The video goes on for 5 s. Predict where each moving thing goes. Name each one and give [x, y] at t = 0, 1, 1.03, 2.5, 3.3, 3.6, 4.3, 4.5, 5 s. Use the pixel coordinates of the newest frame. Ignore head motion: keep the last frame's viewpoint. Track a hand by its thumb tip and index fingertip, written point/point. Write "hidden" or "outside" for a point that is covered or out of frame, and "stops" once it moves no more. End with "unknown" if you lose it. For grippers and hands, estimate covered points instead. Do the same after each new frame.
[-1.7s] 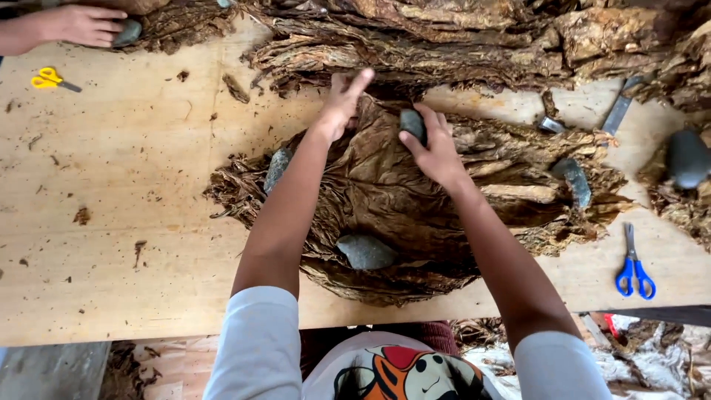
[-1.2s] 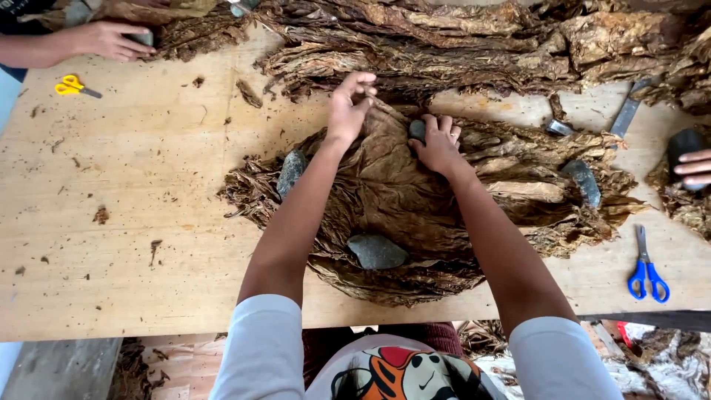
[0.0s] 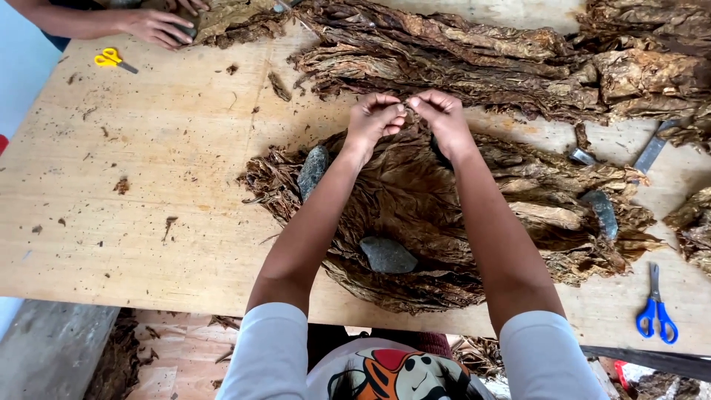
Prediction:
large brown tobacco leaf: [409, 198] [408, 196] [408, 196] [412, 202] [415, 206] [417, 210] [431, 202] [435, 204] [413, 212]
left hand: [401, 105]/[397, 98] [409, 125]/[405, 115] [410, 126]/[406, 118] [383, 155]/[378, 154] [402, 179]/[378, 157] [402, 177]/[392, 155] [386, 196]/[382, 181] [386, 194]/[383, 180] [375, 189]/[379, 191]
right hand: [409, 95]/[409, 92] [405, 96]/[406, 89] [407, 96]/[407, 89] [387, 138]/[387, 128] [378, 135]/[384, 131] [363, 127]/[366, 123] [329, 125]/[330, 131] [321, 122]/[324, 124] [294, 90]/[292, 91]

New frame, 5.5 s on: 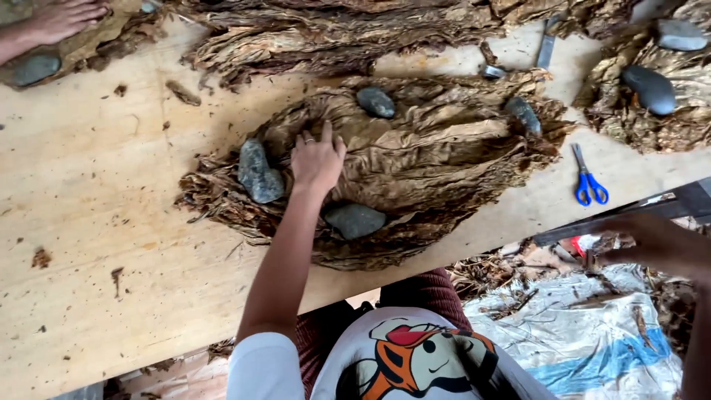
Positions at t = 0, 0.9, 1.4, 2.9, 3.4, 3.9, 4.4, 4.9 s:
dark oval stone: [375, 102] [370, 101] [389, 95] [389, 124] [397, 120] [394, 124] [382, 112] [371, 115]
large brown tobacco leaf: [400, 161] [400, 161] [400, 161] [420, 166] [415, 168] [419, 166] [417, 159] [425, 162]
left hand: [341, 137]/[326, 122] [365, 117]/[346, 95] [355, 105]/[347, 92] [377, 97]/[353, 86] [410, 128]/[403, 95] [405, 134]/[400, 106] [393, 117]/[377, 88] [411, 153]/[406, 129]
right hand: [593, 247]/[584, 226] [368, 100]/[370, 81] [383, 105]/[379, 82] [435, 92]/[440, 87] [428, 80]/[428, 85] [394, 90]/[395, 76] [394, 75]/[399, 70] [417, 115]/[413, 91]

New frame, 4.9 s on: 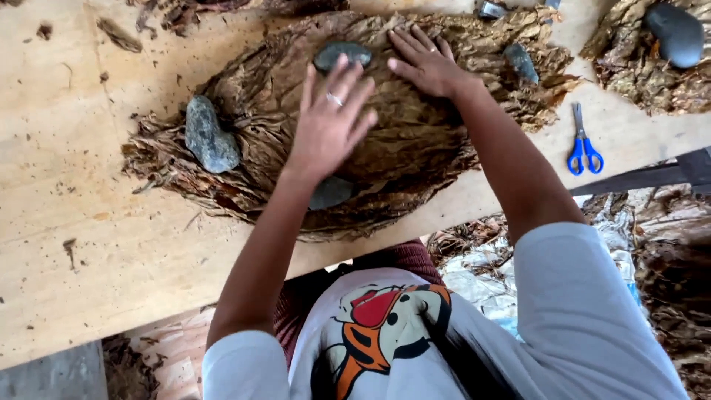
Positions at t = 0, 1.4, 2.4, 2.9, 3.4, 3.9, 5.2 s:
flat angular grey stone: [329, 192] [329, 192] [301, 188] [368, 134] [363, 153] [359, 181] [376, 182]
large brown tobacco leaf: [394, 124] [380, 139] [365, 139] [339, 143] [334, 144] [338, 146] [365, 129]
left hand: [377, 114]/[373, 83] [400, 206]/[416, 193] [324, 240]/[333, 238] [360, 205]/[350, 182] [347, 222]/[360, 210] [334, 262]/[338, 258] [442, 134]/[445, 95]
right hand: [390, 64]/[389, 32] [446, 171]/[446, 154] [307, 198]/[286, 178] [352, 137]/[363, 97] [348, 159]/[368, 113] [336, 196]/[365, 152] [495, 97]/[493, 89]

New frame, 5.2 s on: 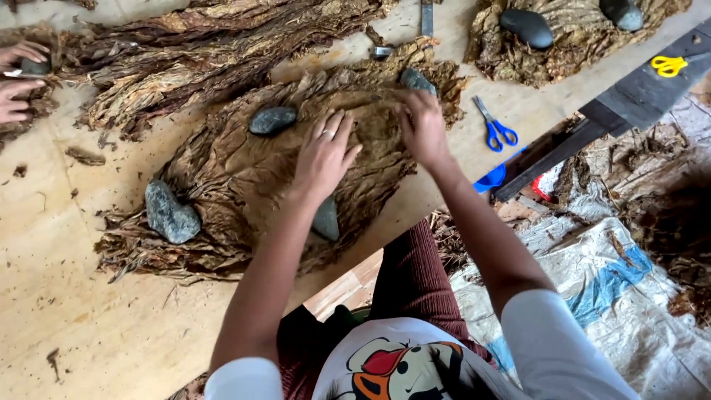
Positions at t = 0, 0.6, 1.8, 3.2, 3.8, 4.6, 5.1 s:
blue-grey oblong stone: [418, 82] [418, 82] [410, 79] [434, 85] [454, 62] [419, 92] [434, 89]
large brown tobacco leaf: [300, 167] [305, 155] [306, 161] [312, 156] [309, 159] [309, 159] [324, 161]
left hand: [360, 151]/[350, 120] [392, 153]/[384, 114] [405, 154]/[391, 111] [420, 146]/[399, 76] [421, 146]/[410, 81] [419, 136]/[399, 69] [311, 82]/[310, 78]
right hand: [394, 111]/[390, 106] [351, 87]/[361, 77] [413, 96]/[417, 91] [429, 93]/[422, 76] [453, 72]/[451, 59] [417, 112]/[431, 84] [391, 93]/[397, 66]

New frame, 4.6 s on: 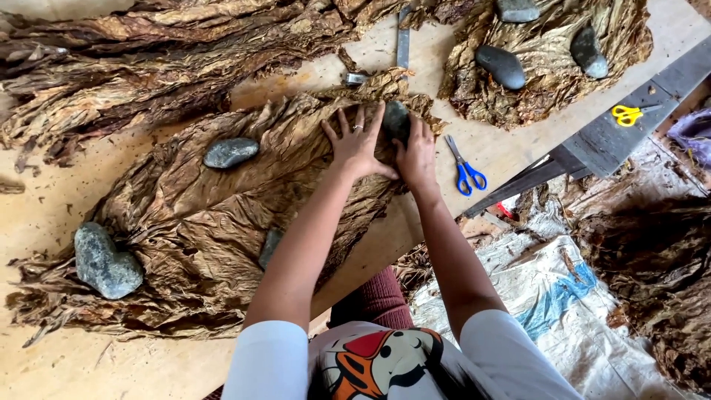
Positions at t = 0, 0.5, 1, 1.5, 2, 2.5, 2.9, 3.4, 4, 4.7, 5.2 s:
dark oval stone: [231, 152] [231, 152] [235, 146] [231, 147] [274, 124] [273, 119] [249, 123] [235, 134] [251, 132] stops
large brown tobacco leaf: [278, 198] [293, 190] [286, 205] [281, 196] [272, 191] [265, 187] [272, 191] [244, 204] [251, 206] [248, 210] [272, 197]
left hand: [395, 176]/[378, 102] [282, 105]/[281, 99] [263, 99]/[265, 97] [239, 85]/[239, 84] [220, 85]/[200, 104] [182, 114]/[180, 114] [180, 130]/[169, 131] [158, 177]/[148, 142] [124, 185]/[123, 177] [148, 202]/[138, 217] [165, 208]/[140, 186]
right hand: [394, 144]/[410, 117] [368, 129]/[375, 102] [235, 165]/[231, 138] [242, 160]/[235, 128] [280, 137]/[280, 108] [273, 134]/[278, 106] [256, 139]/[254, 112] [221, 158]/[211, 125] [144, 207]/[132, 183] [118, 238]/[119, 194] [192, 142]/[199, 123]

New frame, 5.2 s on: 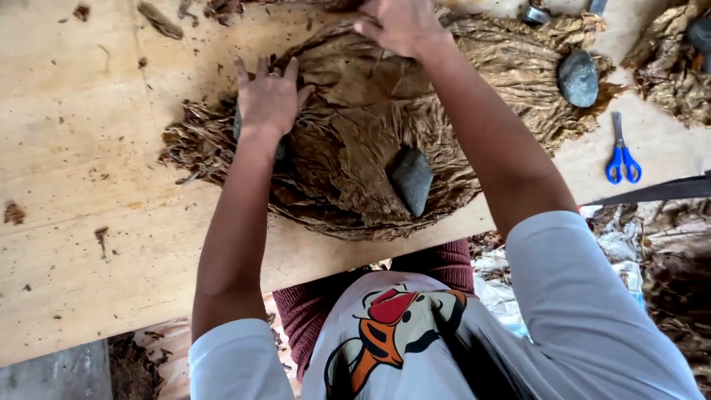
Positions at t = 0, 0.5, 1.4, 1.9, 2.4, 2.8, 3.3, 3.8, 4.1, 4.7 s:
left hand: [317, 89]/[295, 58] [340, 75]/[312, 38] [374, 226]/[364, 156] [376, 230]/[359, 163] [377, 230]/[357, 158] [377, 229]/[359, 157] [293, 124]/[267, 79] [283, 124]/[271, 86] [280, 125]/[268, 87] [359, 85]/[348, 50]
right hand: [357, 27]/[365, 8] [433, 77]/[451, 38] [463, 183]/[492, 134] [336, 146]/[345, 89] [295, 120]/[306, 92] [296, 97]/[312, 61] [282, 176]/[272, 97] [278, 187]/[279, 116] [328, 73]/[345, 37] [331, 46]/[322, 16]

